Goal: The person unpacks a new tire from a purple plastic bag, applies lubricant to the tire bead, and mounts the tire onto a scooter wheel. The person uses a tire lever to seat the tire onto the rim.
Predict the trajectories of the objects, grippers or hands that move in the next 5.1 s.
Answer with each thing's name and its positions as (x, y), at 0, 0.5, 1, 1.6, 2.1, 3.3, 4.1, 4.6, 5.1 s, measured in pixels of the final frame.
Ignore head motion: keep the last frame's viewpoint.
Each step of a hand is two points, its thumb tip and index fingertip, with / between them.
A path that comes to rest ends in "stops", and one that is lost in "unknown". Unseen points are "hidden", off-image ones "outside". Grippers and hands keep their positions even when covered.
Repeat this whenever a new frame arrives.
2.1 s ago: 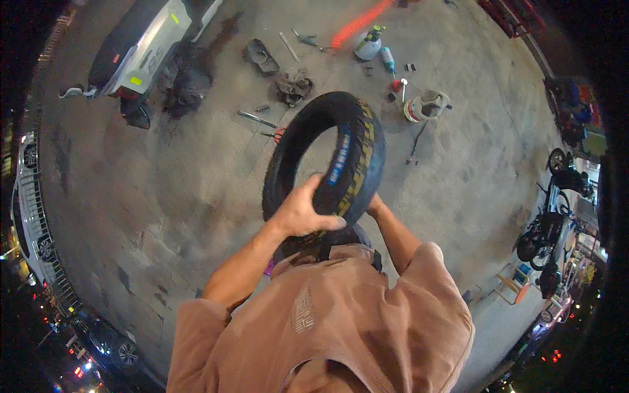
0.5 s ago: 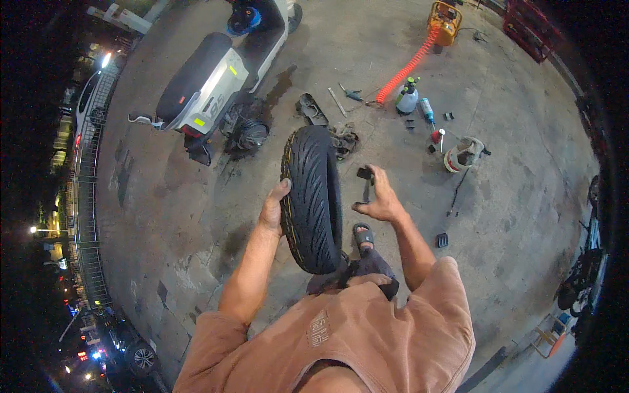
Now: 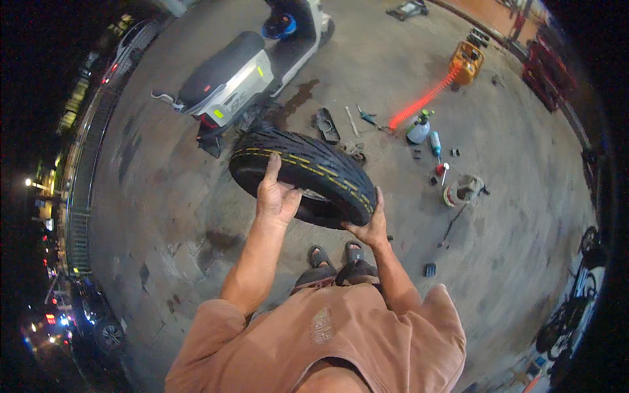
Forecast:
black scooter tire: (303, 179) (275, 160) (275, 191) (281, 196) (307, 206) (279, 178) (284, 184) stops
left hand: (276, 156)/(290, 147) (212, 216)/(188, 186) (238, 261)/(188, 214) (248, 288)/(186, 239) (259, 303)/(199, 251) (193, 222)/(213, 204) (205, 210)/(221, 199) (203, 207)/(221, 205) (203, 206)/(221, 206)
right hand: (343, 225)/(376, 186) (377, 157)/(358, 147) (368, 166)/(343, 162) (363, 162)/(341, 155) (369, 163)/(347, 158) (378, 149)/(355, 143) unknown

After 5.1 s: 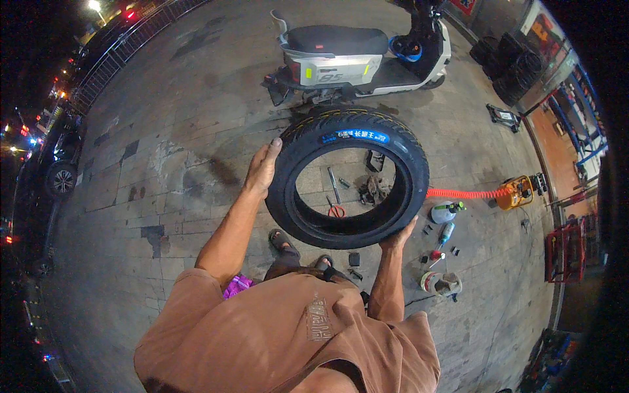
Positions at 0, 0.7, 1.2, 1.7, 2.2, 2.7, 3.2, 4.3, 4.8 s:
black scooter tire: (347, 178) (353, 181) (345, 171) (307, 186) (276, 179) (328, 183) (412, 186) (394, 233) (391, 236)
left hand: (274, 139)/(282, 150) (264, 143)/(282, 148) (303, 133)/(324, 138) (312, 164)/(309, 171) (288, 172)/(275, 165) (340, 173)/(324, 164) (417, 186)/(408, 181) (399, 260)/(391, 247) (377, 254)/(370, 245)
right hand: (419, 217)/(399, 200) (413, 229)/(407, 207) (358, 211)/(389, 187) (370, 277)/(374, 278) (339, 326)/(337, 330) (425, 299)/(421, 302) (426, 300)/(422, 303) (436, 337)/(434, 338) (439, 261)/(436, 253)

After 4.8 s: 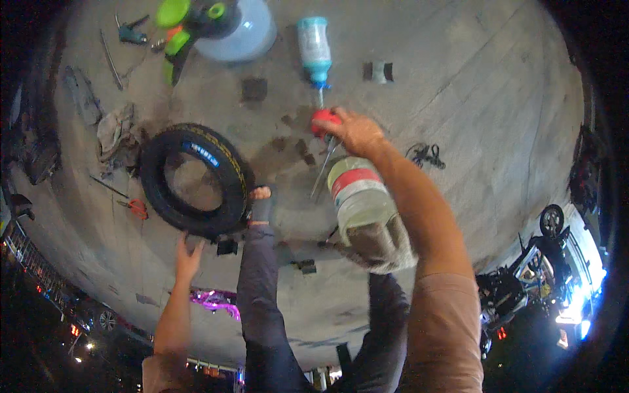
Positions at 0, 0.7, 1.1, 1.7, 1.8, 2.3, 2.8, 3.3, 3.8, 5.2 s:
red oil can with long spout: (326, 124) (508, 178) (576, 245) hidden hidden hidden hidden hidden hidden (515, 373)
left hand: (201, 245)/(186, 233) (327, 376)/(315, 370) (424, 332)/(407, 330) unknown
right hand: (344, 136)/(321, 123) (508, 184)/(512, 164) (577, 239)/(581, 235) unknown

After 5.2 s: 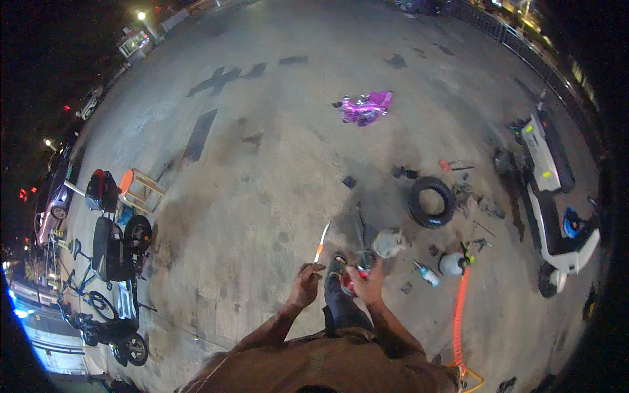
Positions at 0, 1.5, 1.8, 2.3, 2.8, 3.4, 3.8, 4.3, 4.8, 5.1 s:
red oil can with long spout: (355, 277) (419, 153) (427, 160) (409, 154) (394, 154) stops
orange and white toothbrush: (320, 246) (421, 205) (425, 209) (420, 186) (406, 185) stops
left hand: (317, 277)/(321, 265) (417, 154)/(422, 154) (424, 160)/(431, 163) (406, 154)/(413, 158) (393, 156)/(398, 159) stops
right hand: (352, 274)/(369, 257) (413, 206)/(414, 208) (417, 210)/(419, 212) (414, 189)/(414, 189) (402, 190)/(400, 190) stops

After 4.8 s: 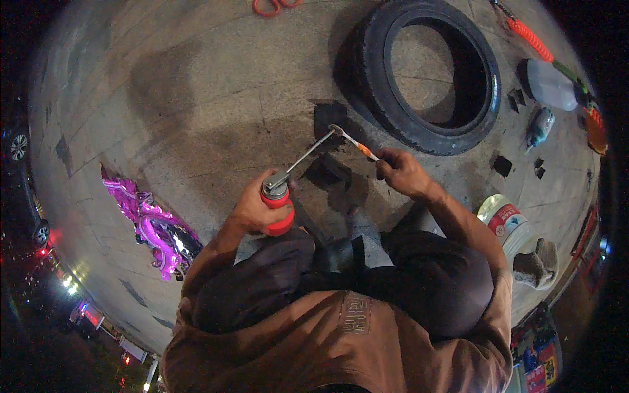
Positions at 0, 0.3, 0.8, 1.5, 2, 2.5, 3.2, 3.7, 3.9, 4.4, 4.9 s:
red oil can with long spout: (277, 204) (277, 204) (278, 205) (275, 205) (259, 157) (267, 149) (259, 162) (258, 156) (257, 158) (258, 159) (251, 164)
orange and white toothbrush: (358, 145) (358, 145) (358, 144) (361, 142) (464, 128) (498, 91) (415, 22) (402, 65) (409, 89) (434, 123) (397, 39)
left hand: (288, 210)/(286, 180) (289, 210)/(285, 179) (291, 209)/(287, 178) (286, 210)/(283, 175) (266, 160)/(247, 129) (267, 151)/(246, 126) (261, 164)/(235, 143) (261, 157)/(239, 132) (261, 156)/(237, 136) (256, 155)/(237, 135) (250, 162)/(229, 140)
right hand: (379, 164)/(375, 167) (380, 164)/(375, 165) (381, 164)/(377, 166) (381, 161)/(378, 163) (484, 156)/(479, 140) (521, 102)/(512, 95) (432, 15)/(425, 11) (423, 63)/(415, 55) (432, 94)/(423, 84) (450, 120)/(442, 112) (404, 23)/(400, 14)

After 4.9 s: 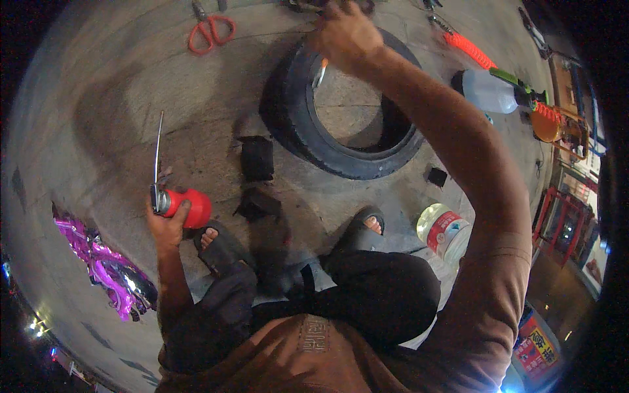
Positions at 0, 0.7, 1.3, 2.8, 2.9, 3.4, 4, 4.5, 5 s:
black scooter tire: (351, 101) (351, 101) (351, 101) (438, 68) (434, 100) (363, 110) stops
red oil can with long spout: (185, 206) (188, 185) (175, 174) stops
orange and white toothbrush: (321, 71) (354, 137) (404, 58) (512, 172) (515, 173) (421, 112) (416, 77) (407, 157) (335, 118)
left hand: (185, 203)/(165, 182) (186, 182)/(168, 166) (178, 175)/(155, 168) (434, 99)/(450, 26) (394, 124)/(444, 77) (309, 170)/(314, 148) (311, 167)/(315, 138) (316, 142)/(317, 115) (280, 123)/(273, 99)
right hand: (329, 53)/(326, 44) (385, 146)/(375, 140) (415, 55)/(416, 51) (498, 189)/(495, 180) (500, 191)/(498, 181) (440, 130)/(438, 120) (435, 71)/(430, 71) (425, 170)/(426, 166) (364, 122)/(353, 118)

